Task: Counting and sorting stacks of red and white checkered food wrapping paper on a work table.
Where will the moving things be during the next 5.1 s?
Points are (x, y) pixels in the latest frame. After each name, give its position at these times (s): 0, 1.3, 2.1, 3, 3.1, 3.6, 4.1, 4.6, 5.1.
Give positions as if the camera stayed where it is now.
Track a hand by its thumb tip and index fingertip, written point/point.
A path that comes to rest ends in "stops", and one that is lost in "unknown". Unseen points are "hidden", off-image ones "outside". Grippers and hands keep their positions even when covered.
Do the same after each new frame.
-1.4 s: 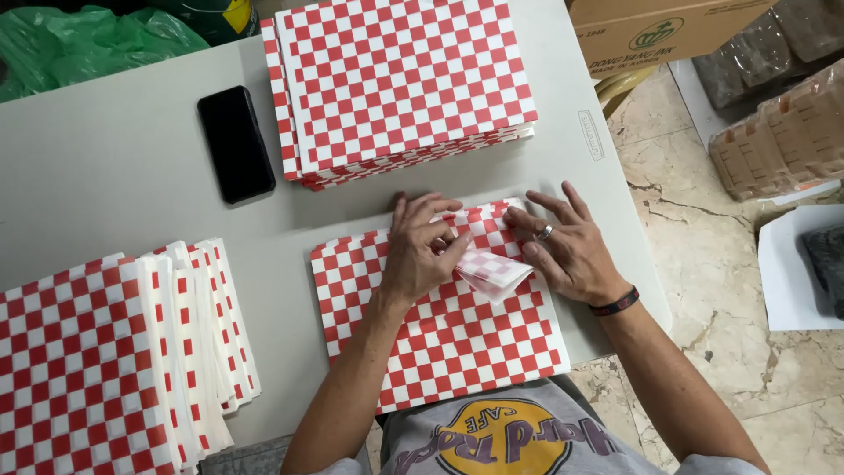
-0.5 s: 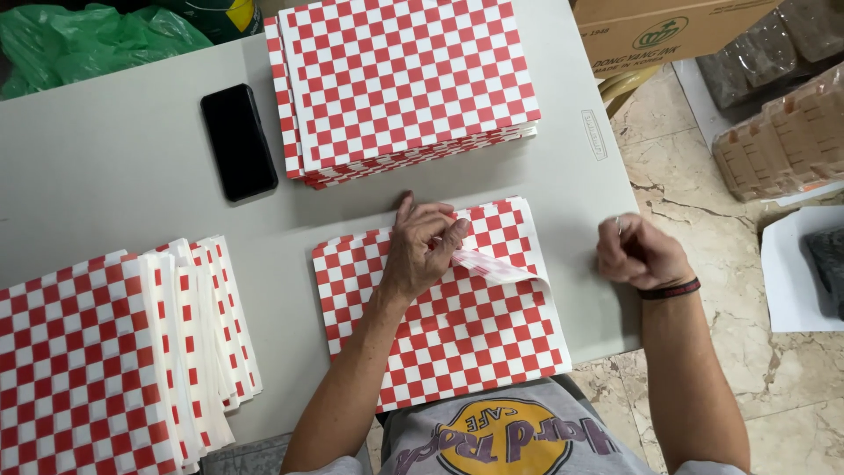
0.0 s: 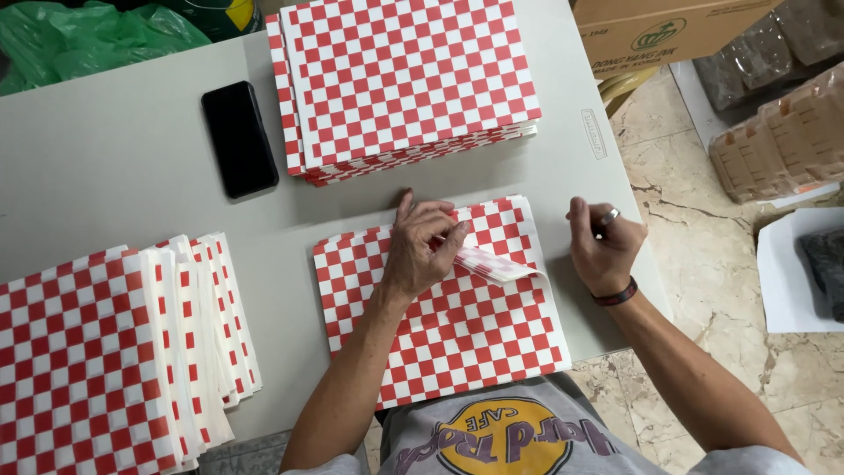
left hand: (469, 226)/(454, 249) (470, 224)/(456, 251) (474, 239)/(464, 235) (473, 237)/(457, 245) (473, 237)/(463, 226) (471, 239)/(466, 235) (471, 234)/(450, 248) (477, 238)/(460, 237) (474, 239)/(455, 246)
right hand: (576, 199)/(571, 216) (556, 220)/(532, 202) (571, 218)/(547, 187) (540, 234)/(514, 207) (547, 237)/(522, 205) (566, 223)/(543, 187) (542, 230)/(518, 201) (567, 223)/(543, 189) (541, 232)/(518, 203)

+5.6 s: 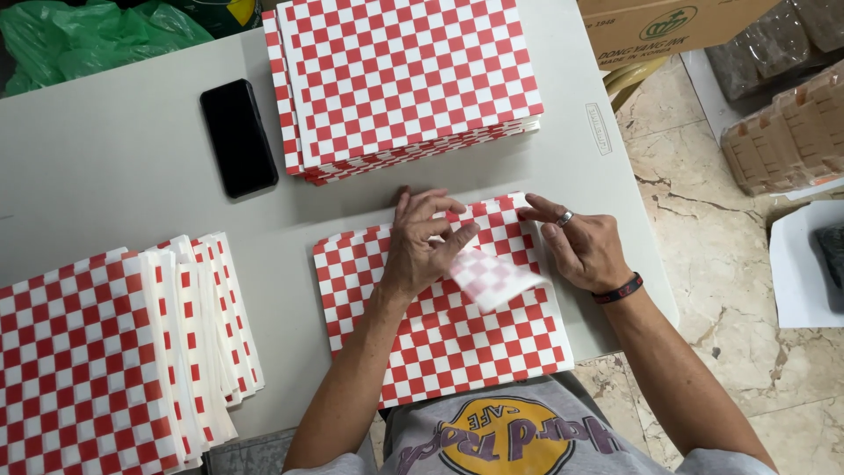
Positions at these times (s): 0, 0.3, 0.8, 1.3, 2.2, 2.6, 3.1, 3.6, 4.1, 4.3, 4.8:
left hand: (477, 229)/(450, 250) (475, 234)/(453, 244) (477, 227)/(451, 248) (465, 220)/(454, 245) (474, 229)/(451, 248) (474, 228)/(452, 246) (474, 229)/(451, 248) (475, 239)/(465, 231) (464, 236)/(459, 244) (471, 227)/(449, 247) (468, 226)/(451, 238)
right hand: (553, 226)/(529, 197) (544, 235)/(520, 201) (548, 225)/(526, 198) (567, 225)/(541, 190) (545, 223)/(524, 194) (548, 222)/(528, 190) (532, 235)/(512, 202) (569, 220)/(544, 187) (556, 221)/(534, 193) (543, 228)/(520, 201) (557, 222)/(533, 190)

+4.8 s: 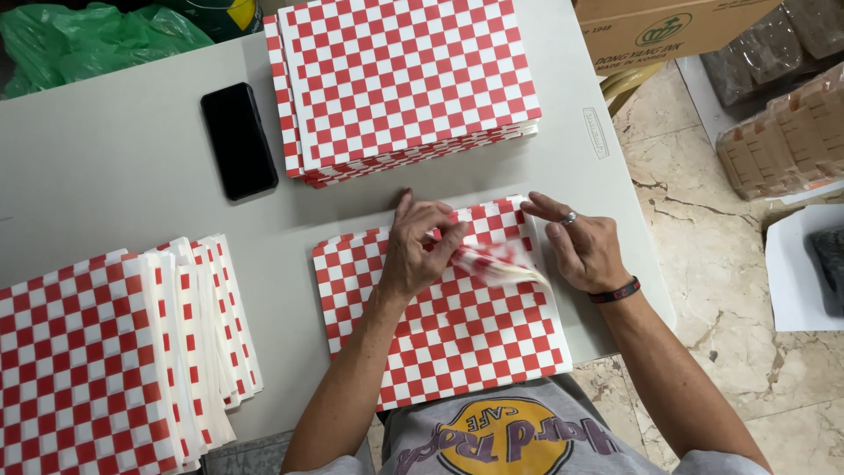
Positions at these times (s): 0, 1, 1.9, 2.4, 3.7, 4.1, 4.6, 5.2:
right hand: (555, 224)/(531, 193) (543, 230)/(520, 203) (564, 228)/(539, 193) (541, 229)/(521, 203) (564, 220)/(540, 191) (540, 236)/(516, 209) (550, 227)/(527, 198) (563, 226)/(535, 195)

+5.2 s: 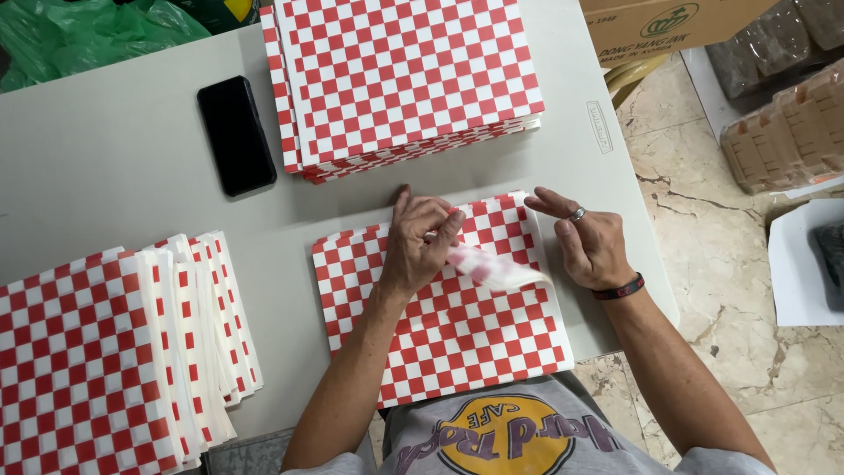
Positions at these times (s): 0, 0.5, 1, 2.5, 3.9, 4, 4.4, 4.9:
left hand: (465, 219)/(452, 246) (473, 226)/(450, 245) (472, 226)/(450, 248) (467, 233)/(469, 229) (467, 221)/(454, 241) stops
right hand: (566, 222)/(538, 190) (545, 232)/(522, 201) (554, 223)/(531, 194) (568, 225)/(542, 190) (554, 223)/(531, 196) (552, 224)/(529, 196) (543, 230)/(521, 202) (564, 222)/(538, 191)

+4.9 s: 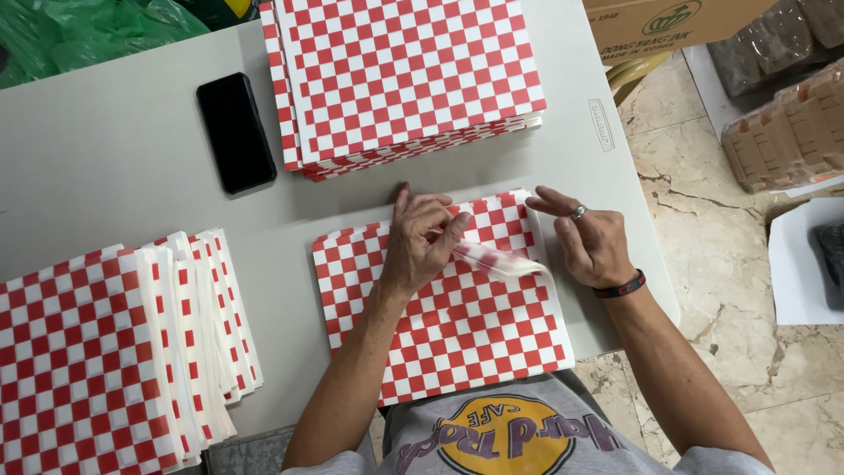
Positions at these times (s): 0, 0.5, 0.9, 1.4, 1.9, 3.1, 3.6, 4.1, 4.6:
left hand: (469, 219)/(452, 241) (475, 225)/(457, 237) (474, 227)/(462, 230) (472, 229)/(465, 213) (471, 227)/(468, 209) (477, 237)/(465, 215) (472, 233)/(468, 230) (474, 229)/(452, 245) (471, 238)/(465, 214)
right hand: (566, 220)/(540, 188) (545, 233)/(523, 201) (551, 228)/(527, 197) (558, 239)/(533, 197) (544, 240)/(518, 204) (556, 239)/(531, 195) (573, 226)/(550, 186) (549, 227)/(525, 195) (563, 235)/(541, 192)

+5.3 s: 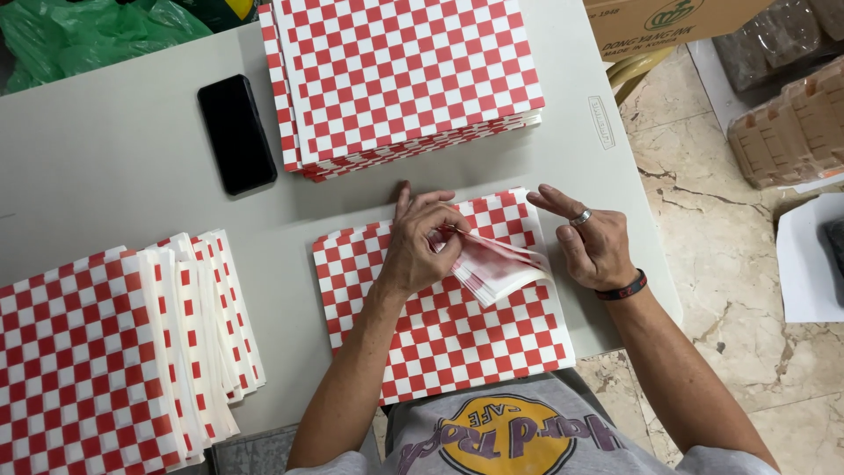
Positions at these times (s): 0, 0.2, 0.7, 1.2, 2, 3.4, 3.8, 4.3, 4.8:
left hand: (464, 236)/(466, 235) (466, 239)/(468, 235) (464, 234)/(470, 227) (470, 234)/(465, 229) (476, 235)/(455, 240) (478, 232)/(456, 237) (475, 225)/(449, 243) (478, 236)/(461, 211) (477, 225)/(458, 240)
right hand: (567, 227)/(544, 187) (564, 226)/(542, 188) (535, 234)/(528, 233) (527, 235)/(539, 238) (542, 227)/(517, 196) (565, 233)/(527, 192) (553, 225)/(527, 194) (569, 221)/(536, 186) (550, 224)/(525, 195)

